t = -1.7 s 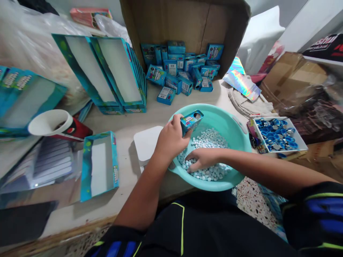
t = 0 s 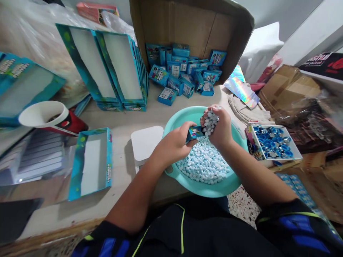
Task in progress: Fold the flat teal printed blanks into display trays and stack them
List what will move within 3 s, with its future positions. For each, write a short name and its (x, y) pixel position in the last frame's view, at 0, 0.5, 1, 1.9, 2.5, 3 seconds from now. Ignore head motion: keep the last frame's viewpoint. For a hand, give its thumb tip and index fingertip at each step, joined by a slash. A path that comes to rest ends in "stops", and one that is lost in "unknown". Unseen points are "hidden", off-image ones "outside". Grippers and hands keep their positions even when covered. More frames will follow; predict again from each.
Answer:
small teal candy box: (195, 133) (190, 133) (188, 134) (190, 131) (189, 127) (188, 126)
handful of white and blue candies: (210, 123) (205, 124) (202, 128) (204, 128) hidden hidden
left hand: (197, 143)/(197, 128) (195, 140)/(195, 127) (196, 141)/(197, 125) (196, 139)/(195, 125) (193, 134)/(190, 119) (192, 134)/(190, 120)
right hand: (213, 111)/(211, 114) (207, 111)/(208, 113) (207, 111)/(203, 124) (207, 112)/(201, 128) (213, 111)/(196, 111) (195, 119)/(194, 117)

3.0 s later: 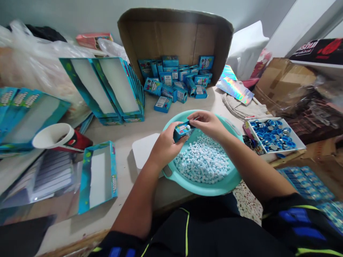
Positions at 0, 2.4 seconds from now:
left hand: (187, 137)/(184, 124) (186, 131)/(177, 118)
right hand: (188, 123)/(188, 121) (195, 146)/(194, 142)

